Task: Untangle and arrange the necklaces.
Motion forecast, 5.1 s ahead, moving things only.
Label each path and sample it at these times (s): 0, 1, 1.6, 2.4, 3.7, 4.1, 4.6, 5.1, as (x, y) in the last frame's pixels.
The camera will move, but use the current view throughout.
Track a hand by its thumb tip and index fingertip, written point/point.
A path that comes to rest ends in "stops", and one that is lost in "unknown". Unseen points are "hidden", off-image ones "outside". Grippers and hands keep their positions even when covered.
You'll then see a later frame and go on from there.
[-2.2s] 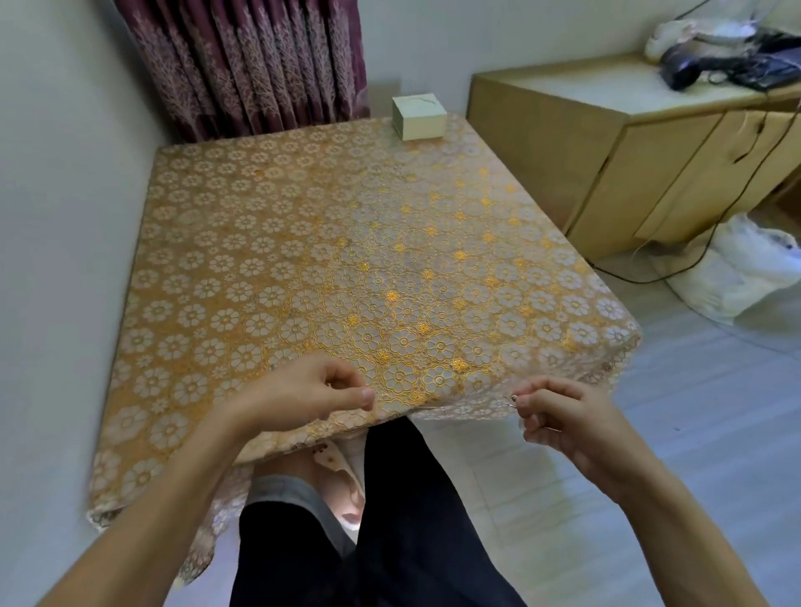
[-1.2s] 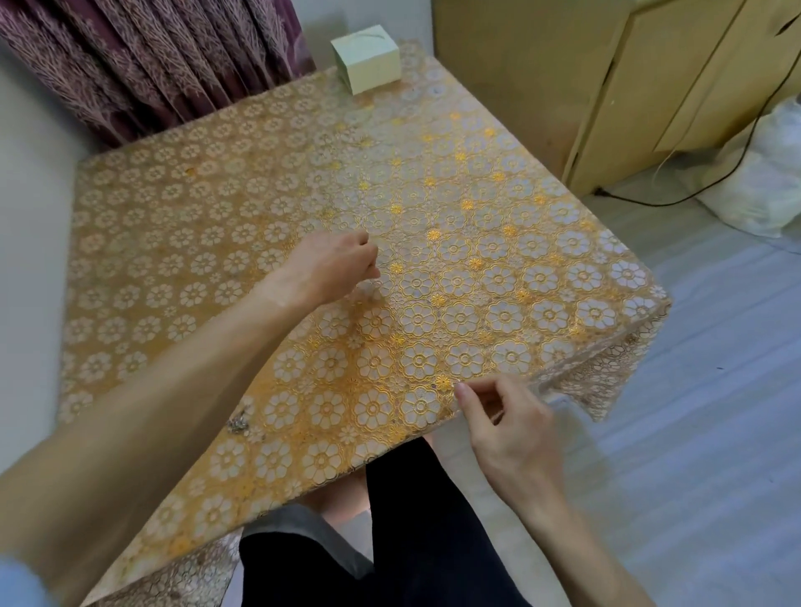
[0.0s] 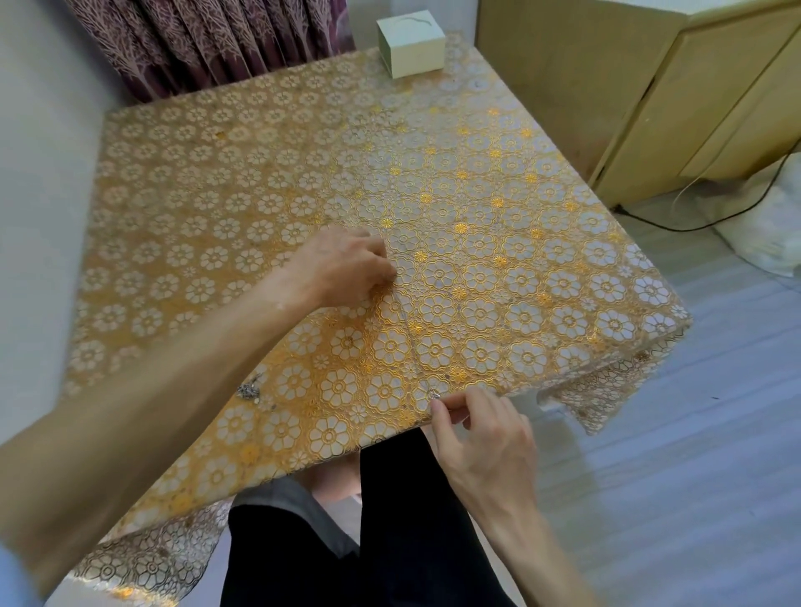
silver necklace with round pendant: (412, 338) (400, 333) (398, 330) (398, 318) stops
thin silver chain necklace: (250, 393) (250, 393) (250, 393) (250, 393) (259, 378) (254, 384) (242, 388) (224, 391)
left hand: (385, 273)/(403, 267) (354, 258)/(359, 264) (364, 261)/(370, 260) (168, 457)/(161, 420) (243, 383)/(244, 377) (230, 381)/(237, 381) (195, 376)/(203, 378) (194, 384)/(194, 377)
right hand: (434, 407)/(443, 415) (419, 393)/(431, 379) (418, 399)/(421, 400) (254, 415)/(262, 397) (260, 377)/(260, 379) (250, 385)/(256, 389) (247, 392)/(253, 381) (223, 385)/(229, 381)

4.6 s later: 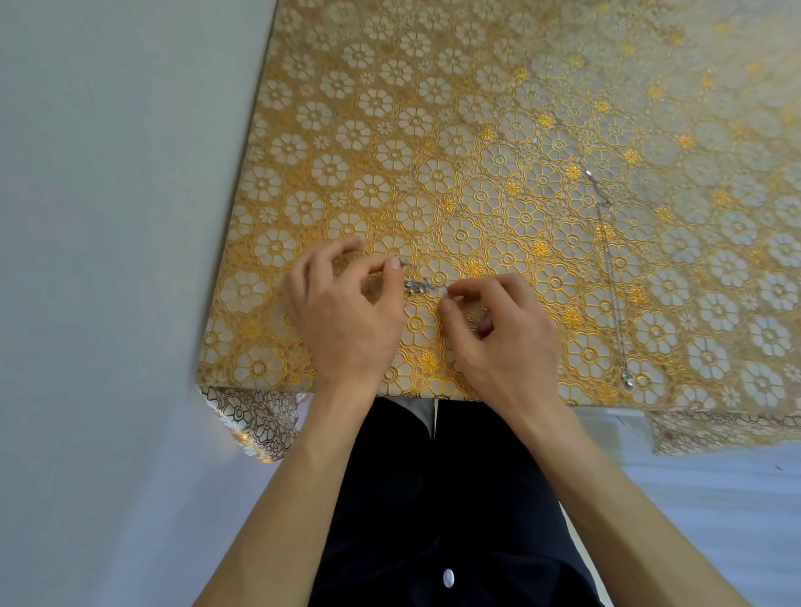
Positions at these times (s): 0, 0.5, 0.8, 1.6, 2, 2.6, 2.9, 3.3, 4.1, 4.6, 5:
thin silver chain necklace: (428, 289) (404, 283) (424, 286) (423, 287) (421, 298) (423, 303) (420, 304) (418, 303) (423, 296) (420, 292) (418, 290)
left hand: (394, 257)/(391, 261) (386, 265)/(383, 256) (416, 298)/(414, 282) (403, 303)/(404, 298) (406, 301)/(407, 290) (414, 307)/(411, 301) (403, 296)/(398, 294) (399, 286)/(393, 288) (376, 272)/(376, 277) (339, 262)/(350, 268) (336, 261)/(345, 266)
right hand: (445, 297)/(451, 288) (416, 278)/(418, 276) (434, 289)/(435, 289) (431, 289)/(430, 277) (431, 291)/(432, 286) (437, 293)/(435, 293) (439, 290)/(438, 292) (440, 290)/(438, 293) (451, 285)/(448, 290) (467, 280)/(462, 284) (473, 274)/(467, 281)

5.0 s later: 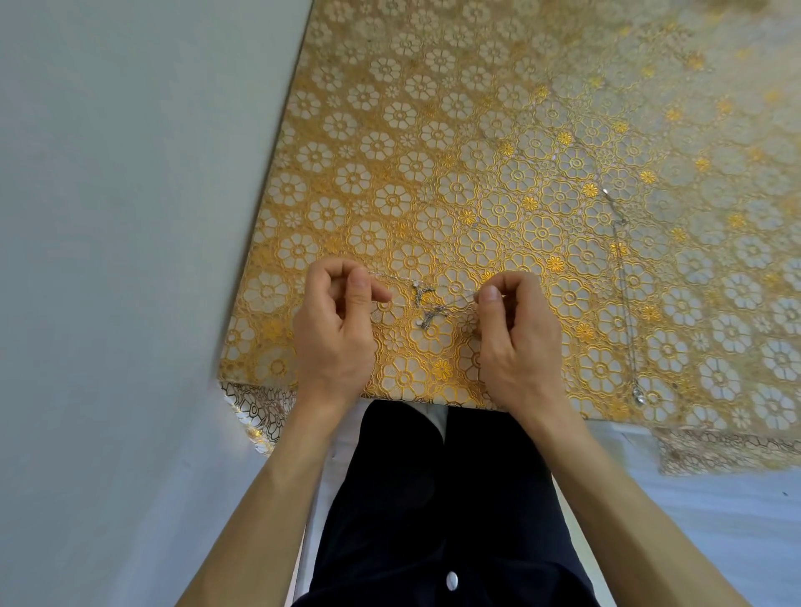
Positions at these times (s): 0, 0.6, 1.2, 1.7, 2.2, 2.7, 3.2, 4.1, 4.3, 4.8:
thin silver chain necklace: (436, 298) (421, 298) (430, 288) (430, 287) (443, 285) (480, 260) (481, 296) (481, 382) (440, 397) (416, 380)
left hand: (359, 267)/(368, 272) (320, 262)/(331, 265) (313, 263)/(318, 268) (310, 259)/(321, 264) (382, 227)/(395, 236) (485, 207)/(482, 225) (381, 249)/(391, 272) (425, 361)/(419, 412) (390, 325)/(370, 370) (314, 264)/(326, 293)
right hand: (490, 285)/(483, 292) (493, 286)/(485, 293) (525, 278)/(521, 279) (520, 281)/(517, 280) (501, 332)/(488, 327) (486, 269)/(468, 289) (611, 282)/(601, 312) (524, 360)/(526, 385) (474, 419)/(477, 433) (497, 418)/(488, 443)

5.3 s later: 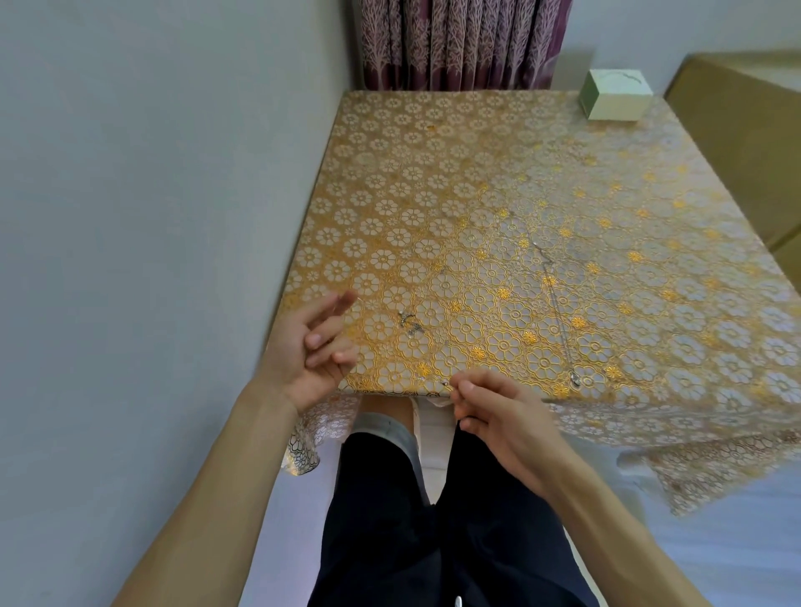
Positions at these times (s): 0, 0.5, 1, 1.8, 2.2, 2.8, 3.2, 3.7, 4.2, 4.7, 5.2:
thin silver chain necklace: (403, 343) (420, 338) (427, 338) (541, 338) (584, 328) (577, 315) (579, 307) stops
silver necklace with small charm: (409, 322) (409, 322) (409, 322) (409, 322) (409, 322) (409, 322) (409, 322) (409, 322) (409, 322) (423, 327) (436, 321)
left hand: (339, 293)/(357, 296) (362, 282)/(355, 296) (368, 271)/(380, 278) (510, 251)/(505, 260) (576, 248)/(568, 251) (579, 247)/(572, 244) (557, 244)/(558, 243) (369, 319)/(361, 302) (364, 325)/(356, 305) (371, 328)/(369, 310) (425, 320)/(424, 320)
right hand: (458, 389)/(450, 387) (470, 382)/(472, 381) (485, 393)/(474, 391) (591, 416)/(586, 423) (615, 402)/(610, 401) (596, 381)/(597, 382) (598, 390)/(608, 379) (481, 347)/(479, 330) (412, 329)/(416, 322) (435, 323)/(433, 326) (447, 310)/(443, 317)

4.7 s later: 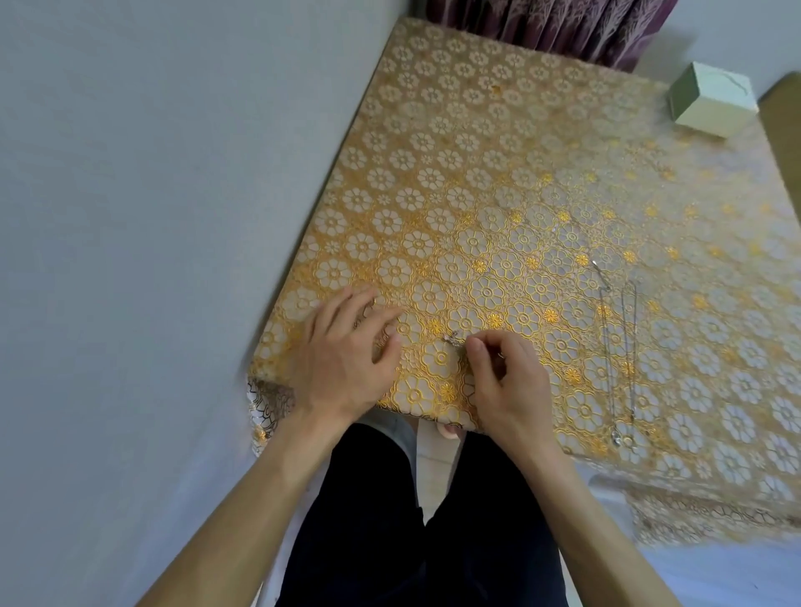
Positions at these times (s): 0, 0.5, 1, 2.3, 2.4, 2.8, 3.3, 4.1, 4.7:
silver necklace with small charm: (456, 340) (474, 339) (482, 369) (468, 375) (466, 367) (463, 358) (451, 358) (466, 355) (473, 359)
left hand: (397, 332)/(395, 307) (466, 339)/(462, 336) (454, 333)/(462, 346) (427, 341)/(420, 353) (433, 333)/(422, 344) (440, 342)/(436, 321) (438, 349)/(442, 334) (437, 345)/(431, 343) (460, 358)/(460, 335)
right hand: (473, 342)/(470, 344) (493, 331)/(486, 339) (519, 374)/(509, 390) (538, 383)/(530, 399) (531, 367)/(526, 384) (503, 356)/(511, 344) (460, 351)/(472, 361) (494, 357)/(492, 363) (497, 358)/(494, 364)

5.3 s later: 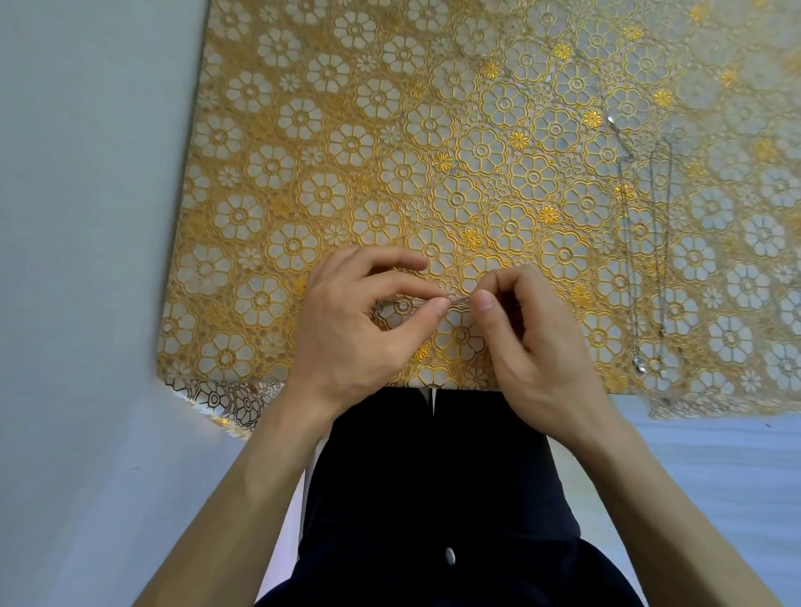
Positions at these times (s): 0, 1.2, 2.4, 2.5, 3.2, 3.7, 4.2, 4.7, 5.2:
silver necklace with small charm: (458, 302) (472, 371) (501, 439) (497, 432) (494, 434) (485, 420) (485, 421) (491, 434) (511, 440)
left hand: (447, 296)/(443, 290) (472, 354)/(468, 365) (499, 430)/(500, 437) (500, 421)/(497, 430) (489, 404)/(485, 429) (481, 399)/(474, 434) (485, 398)/(477, 443) (482, 397)/(472, 434) (498, 448)/(501, 435)
right hand: (479, 290)/(478, 301) (492, 386)/(472, 370) (515, 436)/(509, 439) (512, 432)/(506, 434) (516, 429)/(516, 431) (502, 427)/(497, 418) (495, 428)/(494, 428) (507, 428)/(506, 457) (524, 416)/(528, 450)

